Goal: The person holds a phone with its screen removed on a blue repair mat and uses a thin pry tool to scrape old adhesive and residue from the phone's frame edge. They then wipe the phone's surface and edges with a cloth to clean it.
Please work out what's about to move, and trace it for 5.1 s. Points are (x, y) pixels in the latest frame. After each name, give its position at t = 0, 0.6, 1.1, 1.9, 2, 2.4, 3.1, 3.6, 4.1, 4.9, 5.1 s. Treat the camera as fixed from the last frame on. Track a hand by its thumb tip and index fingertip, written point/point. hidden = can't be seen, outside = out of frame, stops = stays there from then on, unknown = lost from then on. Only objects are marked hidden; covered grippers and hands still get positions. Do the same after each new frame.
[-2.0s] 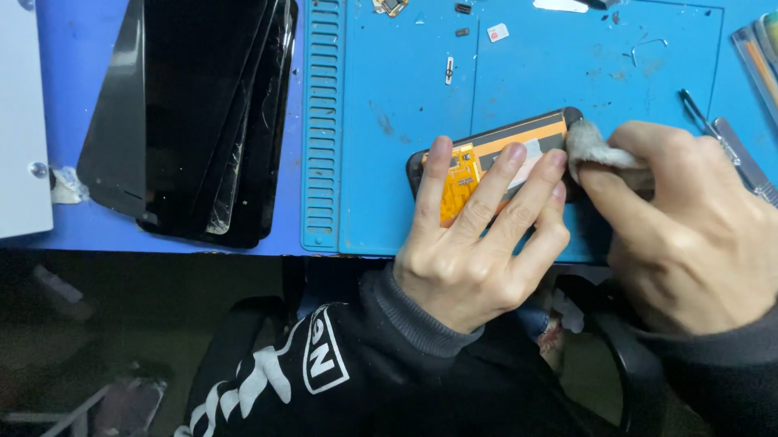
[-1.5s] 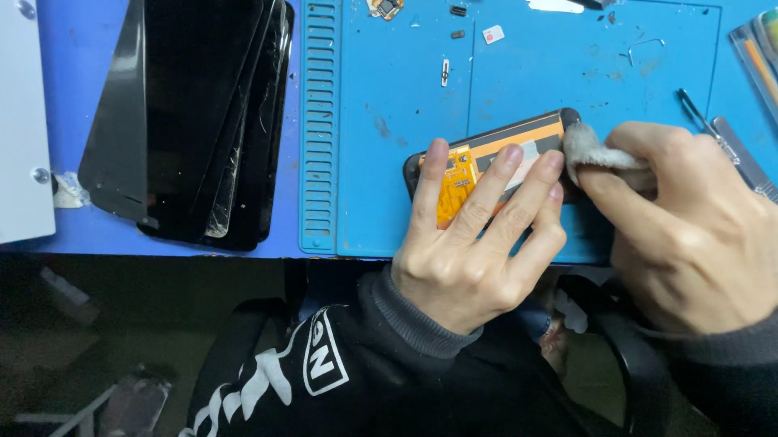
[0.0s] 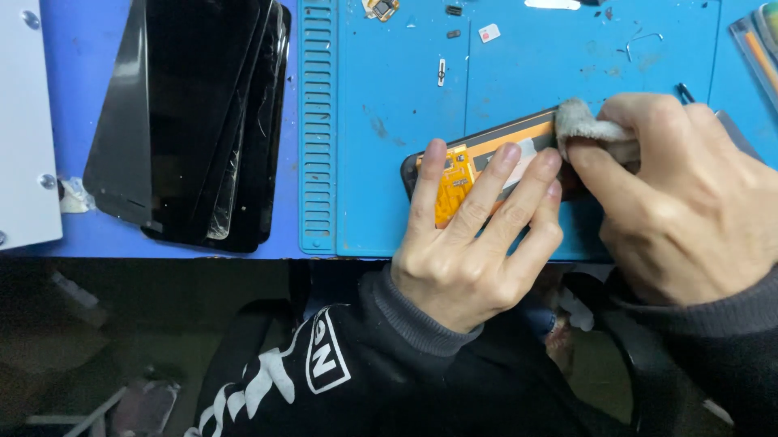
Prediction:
grey-white cleaning cloth: (590, 127) (596, 136) (600, 131) (611, 156) (622, 219) (615, 173) (593, 144) (598, 135) (593, 148) (668, 124) (611, 119)
left hand: (539, 207)/(545, 203) (540, 205)/(539, 205) (541, 203)/(536, 203) (540, 203)/(542, 199) (541, 204)/(546, 199) (542, 204)/(543, 205) (538, 203)/(544, 199) (533, 203)/(536, 199) (529, 206)/(533, 197) (512, 245)/(527, 206) (508, 257)/(528, 217)
right hand: (621, 197)/(577, 152) (630, 183)/(585, 137) (628, 189)/(585, 139) (642, 236)/(599, 172) (652, 270)/(616, 216) (648, 233)/(602, 170) (635, 210)/(584, 161) (605, 159)/(568, 131) (615, 194)/(567, 141) (671, 171)/(639, 154) (639, 149)/(610, 135)

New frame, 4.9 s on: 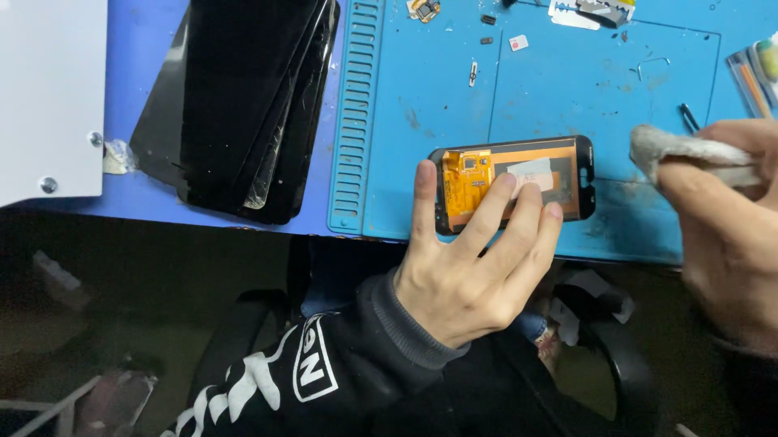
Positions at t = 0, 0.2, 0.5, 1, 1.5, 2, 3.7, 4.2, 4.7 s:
phone display panel with orange flex cable: (512, 185) (522, 182) (574, 162) (566, 159) (563, 158) (557, 162) (561, 161) (558, 154) (584, 154)
grey-white cleaning cloth: (675, 149) (624, 140) (674, 174) (647, 187) (627, 171) (631, 178) (606, 150) hidden hidden
left hand: (526, 249)/(542, 213) (521, 259)/(543, 223) (525, 270)/(541, 213) (574, 236)/(601, 198) (573, 234)/(597, 197) (569, 237)/(601, 190) (569, 233)/(600, 189) (564, 227)/(600, 183) (537, 247)/(570, 220)
right hand: (675, 192)/(647, 175) (647, 170)/(622, 155) (678, 217)/(655, 176) (679, 242)/(642, 190) (650, 230)/(617, 170) (665, 220)/(626, 183) (653, 201)/(597, 146) unknown

